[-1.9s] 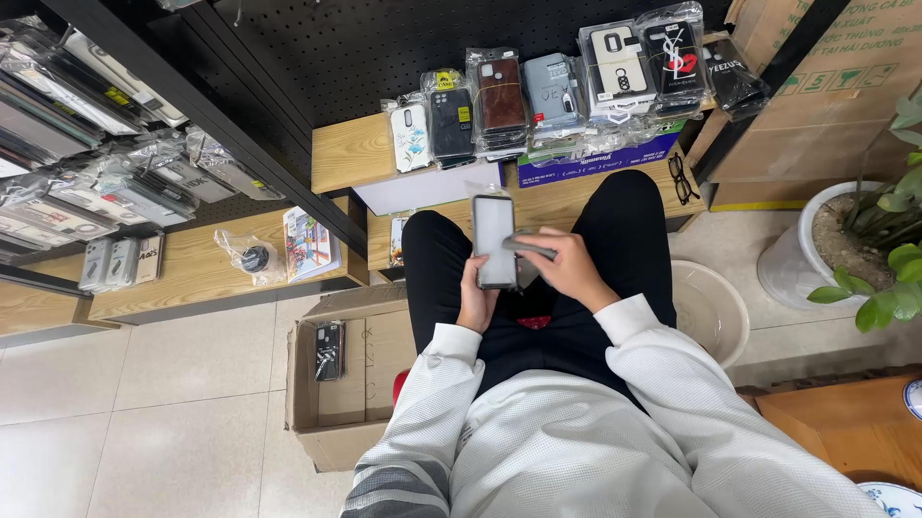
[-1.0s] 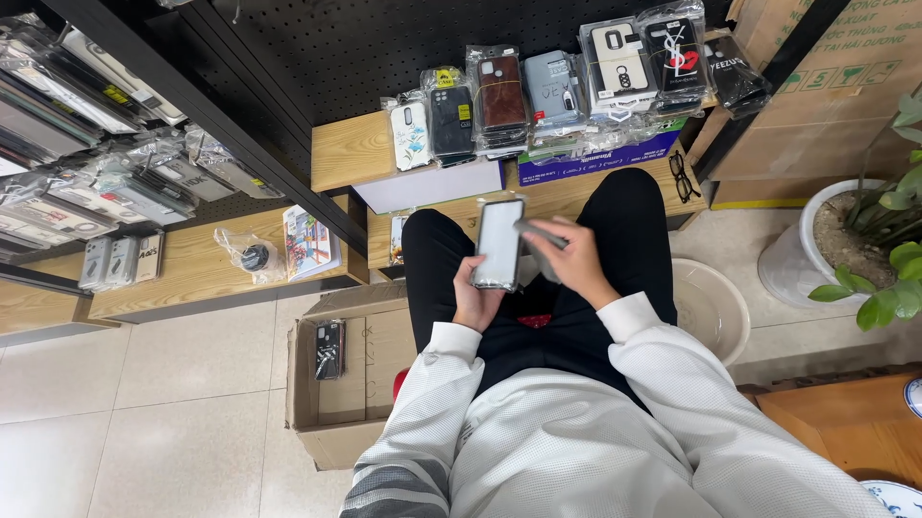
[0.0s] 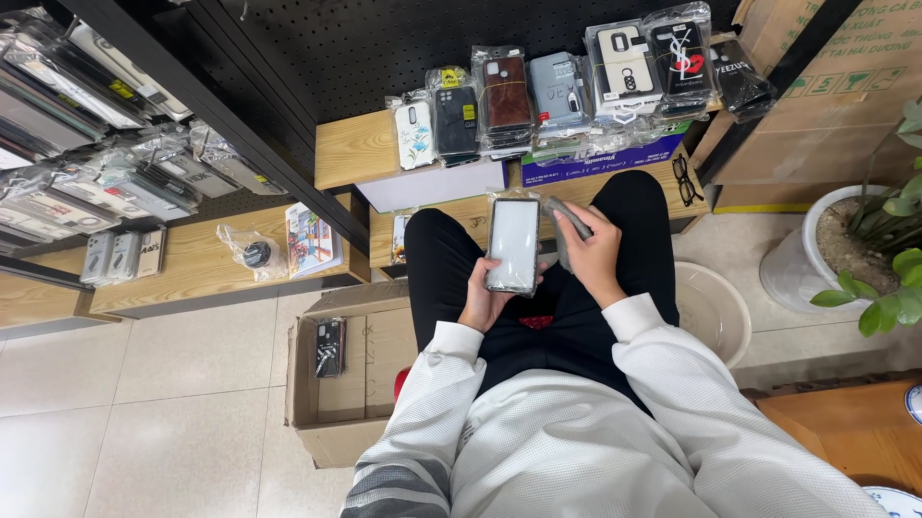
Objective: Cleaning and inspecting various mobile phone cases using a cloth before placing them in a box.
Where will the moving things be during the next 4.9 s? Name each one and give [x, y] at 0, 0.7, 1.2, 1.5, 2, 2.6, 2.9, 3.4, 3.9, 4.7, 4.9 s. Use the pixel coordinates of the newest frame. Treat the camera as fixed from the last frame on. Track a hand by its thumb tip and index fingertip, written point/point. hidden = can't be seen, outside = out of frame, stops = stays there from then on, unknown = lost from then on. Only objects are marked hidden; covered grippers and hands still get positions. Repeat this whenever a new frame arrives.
sunflower Love phone case: [513, 245] [531, 244] [522, 247] [516, 245] [520, 244] [493, 237] [493, 238] [520, 250] [522, 250] [521, 247] [511, 245]
gray cleaning cloth: [568, 227] [567, 228] [545, 237] [542, 243] [554, 233] [543, 245] [541, 243] [552, 230] [553, 230] [552, 232] [534, 247]
left hand: [509, 256]/[518, 236] [526, 280]/[528, 236] [525, 274]/[524, 235] [522, 269]/[516, 234] [524, 273]/[524, 226] [500, 249]/[484, 235] [495, 242]/[482, 231] [523, 254]/[508, 234] [523, 255]/[509, 236] [532, 279]/[525, 241] [519, 278]/[516, 244]
right hand: [558, 214]/[556, 201] [558, 214]/[555, 200] [538, 231]/[531, 219] [529, 238]/[520, 226] [545, 225]/[539, 212] [531, 237]/[525, 224] [533, 237]/[525, 224] [546, 224]/[539, 213] [547, 227]/[541, 214] [543, 232]/[539, 218] [528, 246]/[518, 233]

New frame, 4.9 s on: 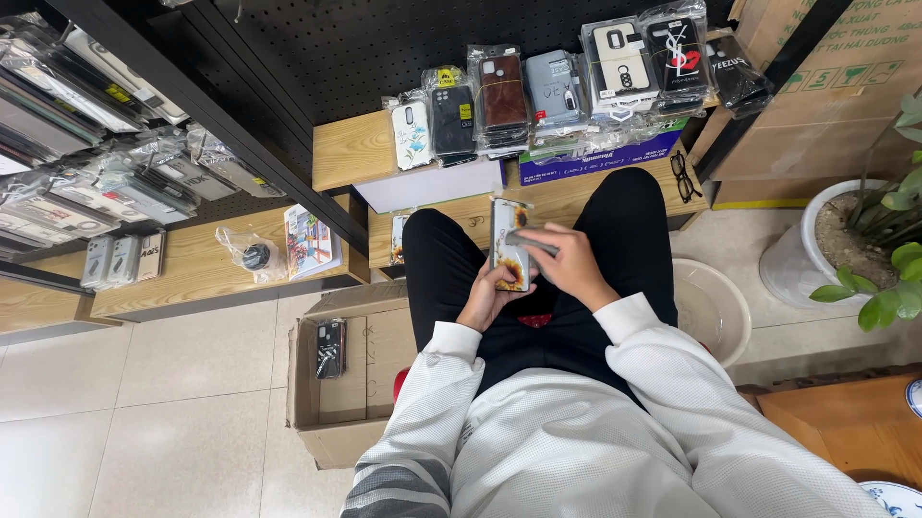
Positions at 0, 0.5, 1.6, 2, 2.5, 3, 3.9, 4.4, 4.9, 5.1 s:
sunflower Love phone case: [510, 245] [519, 248] [521, 249] [512, 246] [494, 240] [475, 238] [497, 247] [518, 267] [517, 269] [527, 268]
gray cleaning cloth: [533, 246] [530, 251] [558, 229] [554, 230] [534, 245] [526, 264] [527, 265] [542, 241] [535, 245] [552, 235]
left hand: [518, 278]/[514, 244] [523, 285]/[520, 249] [521, 283]/[529, 242] [509, 277]/[518, 240] [490, 272]/[492, 245] [477, 265]/[482, 245] [491, 239]/[507, 260] [509, 245]/[526, 245] [515, 245]/[522, 247] [528, 243]/[531, 251]
right hand: [527, 246]/[516, 232] [523, 243]/[512, 232] [543, 220]/[542, 206] [540, 224]/[541, 209] [521, 240]/[520, 225] [511, 257]/[504, 243] [509, 256]/[503, 238] [525, 236]/[525, 221] [520, 241]/[514, 227] [539, 226]/[536, 214]

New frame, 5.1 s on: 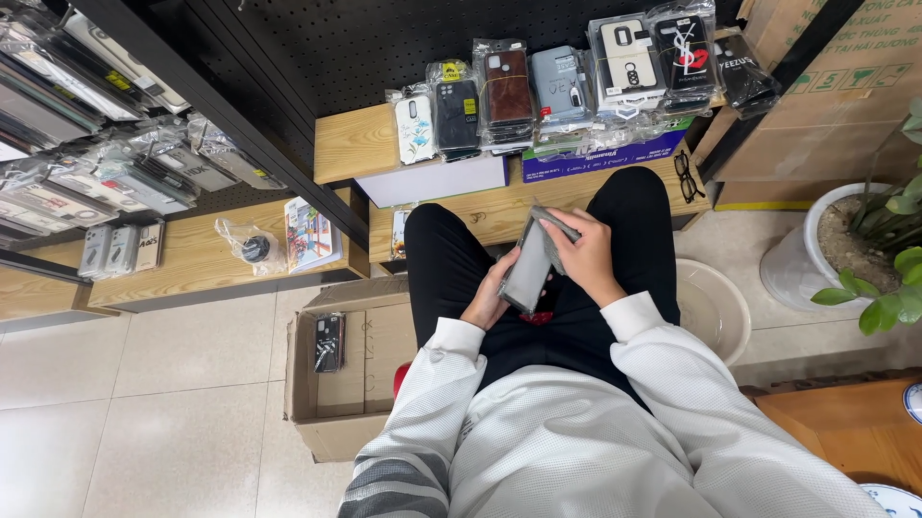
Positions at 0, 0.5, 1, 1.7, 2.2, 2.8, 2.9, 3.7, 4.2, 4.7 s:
sunflower Love phone case: [530, 263] [495, 242] [504, 245] [506, 246] [516, 252] [523, 255] [514, 248] [518, 257] [485, 241] [438, 220]
gray cleaning cloth: [556, 230] [528, 254] [539, 241] [533, 254] [541, 241] [556, 230] [553, 232] [534, 245] [501, 277] [547, 238]
left hand: [532, 239]/[534, 247] [476, 233]/[492, 229] [481, 233]/[500, 230] [488, 228]/[512, 232] [507, 234]/[519, 232] [516, 238]/[522, 231] [501, 237]/[516, 234] [494, 230]/[522, 233] [468, 234]/[490, 231] [415, 216]/[451, 207]
right hand: [544, 221]/[540, 209] [516, 250]/[507, 239] [525, 235]/[521, 223] [518, 249]/[508, 236] [527, 233]/[521, 219] [547, 219]/[544, 207] [547, 223]/[541, 212] [519, 240]/[509, 228] [499, 276]/[485, 268] [537, 225]/[538, 216]

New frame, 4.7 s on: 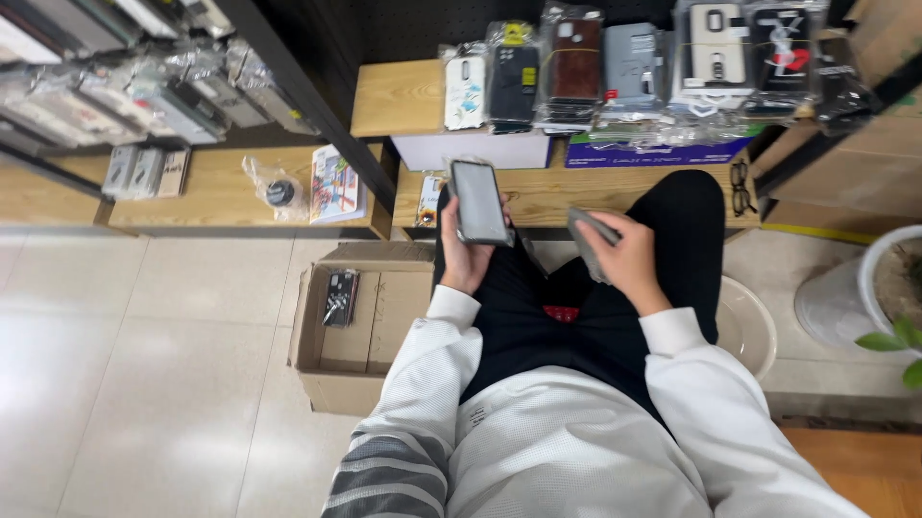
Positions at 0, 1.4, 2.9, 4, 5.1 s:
sunflower Love phone case: [478, 201] [432, 203] [426, 195] stops
gray cleaning cloth: [589, 237] [566, 254] [564, 242] [584, 226] [591, 218]
white phone case with blue flowers: [464, 92] [464, 92] [474, 142] [554, 217] [553, 220]
left hand: [455, 194]/[493, 189] [450, 217]/[433, 215] [483, 169]/[476, 157] [561, 245]/[556, 223] [570, 243]/[555, 228]
right hand: [581, 223]/[584, 212] [570, 242]/[567, 236] [566, 228]/[561, 221] [573, 222]/[566, 210] [588, 215]/[577, 197]

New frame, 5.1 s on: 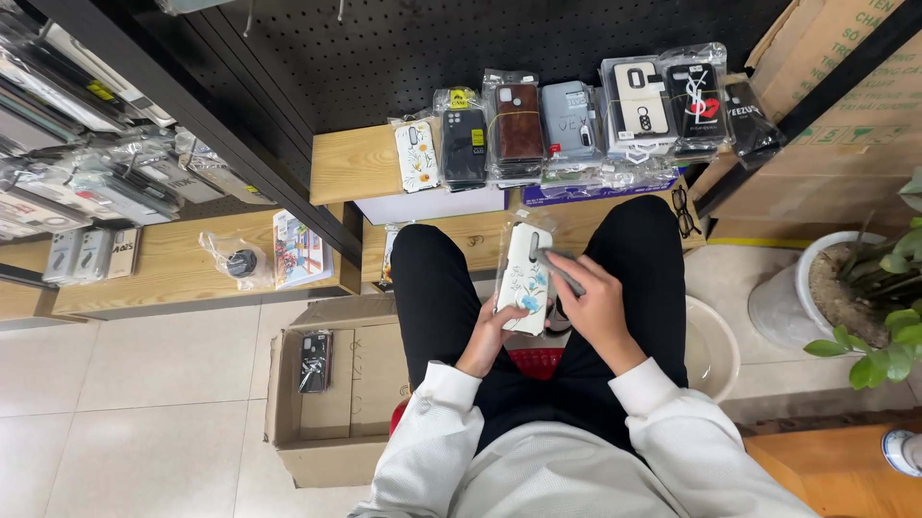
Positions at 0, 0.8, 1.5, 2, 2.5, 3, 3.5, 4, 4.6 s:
gray cleaning cloth: [560, 273] [558, 277] [565, 271] [530, 299] [533, 292] [545, 288] [566, 273] [534, 296] [514, 317]
white phone case with blue flowers: [524, 278] [519, 275] [524, 280] [493, 258] [509, 269] [521, 284] [528, 292] [520, 285] [501, 266]
left hand: [545, 304]/[527, 284] [530, 319]/[510, 262] [524, 316]/[512, 266] [479, 269]/[487, 264] [503, 272]/[507, 274] [501, 280]/[521, 281] [508, 285]/[534, 279] [490, 283]/[521, 276] [459, 277]/[495, 263]
right hand: [557, 270]/[545, 255] [552, 270]/[540, 257] [561, 267]/[550, 251] [527, 299]/[510, 288] [528, 293]/[512, 283] [537, 289]/[522, 278] [563, 269]/[551, 254] [531, 293]/[517, 281] [513, 319]/[497, 310]

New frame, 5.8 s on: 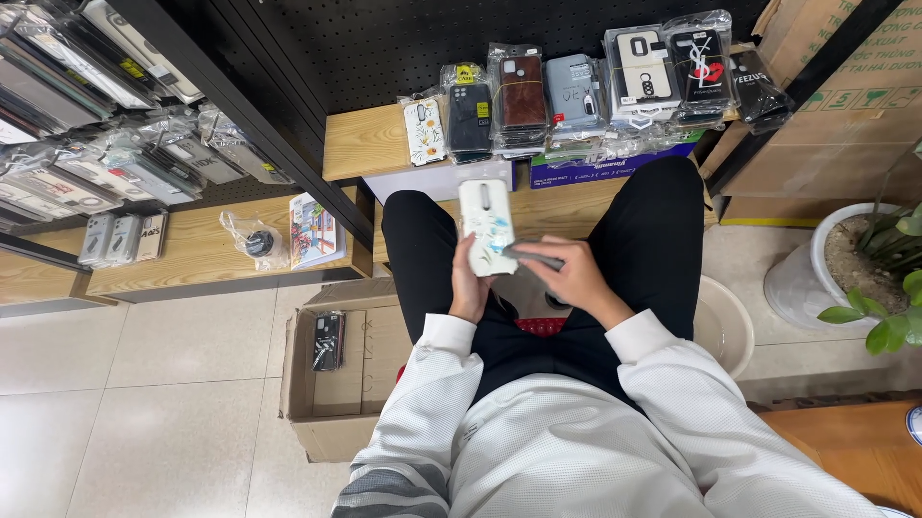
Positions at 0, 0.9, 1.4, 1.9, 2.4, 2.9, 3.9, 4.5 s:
gray cleaning cloth: [533, 259] [573, 232] [572, 232] [559, 234] [527, 262] [506, 275] [576, 227] [565, 230]
white phone case with blue flowers: [488, 227] [533, 250] [537, 260] [531, 259] [520, 244] [493, 232] [525, 243] [523, 238]
left hand: [474, 229]/[484, 226] [530, 252]/[532, 236] [538, 255]/[541, 241] [506, 239]/[535, 242] [479, 228]/[512, 225] [451, 223]/[477, 216] [504, 245]/[513, 238] [505, 239]/[503, 227]
right hand: [523, 255]/[511, 245] [566, 221]/[564, 207] [564, 222]/[560, 209] [553, 229]/[545, 218] [523, 260]/[504, 247] [512, 279]/[495, 274] [566, 217]/[565, 206] [559, 223]/[552, 211]

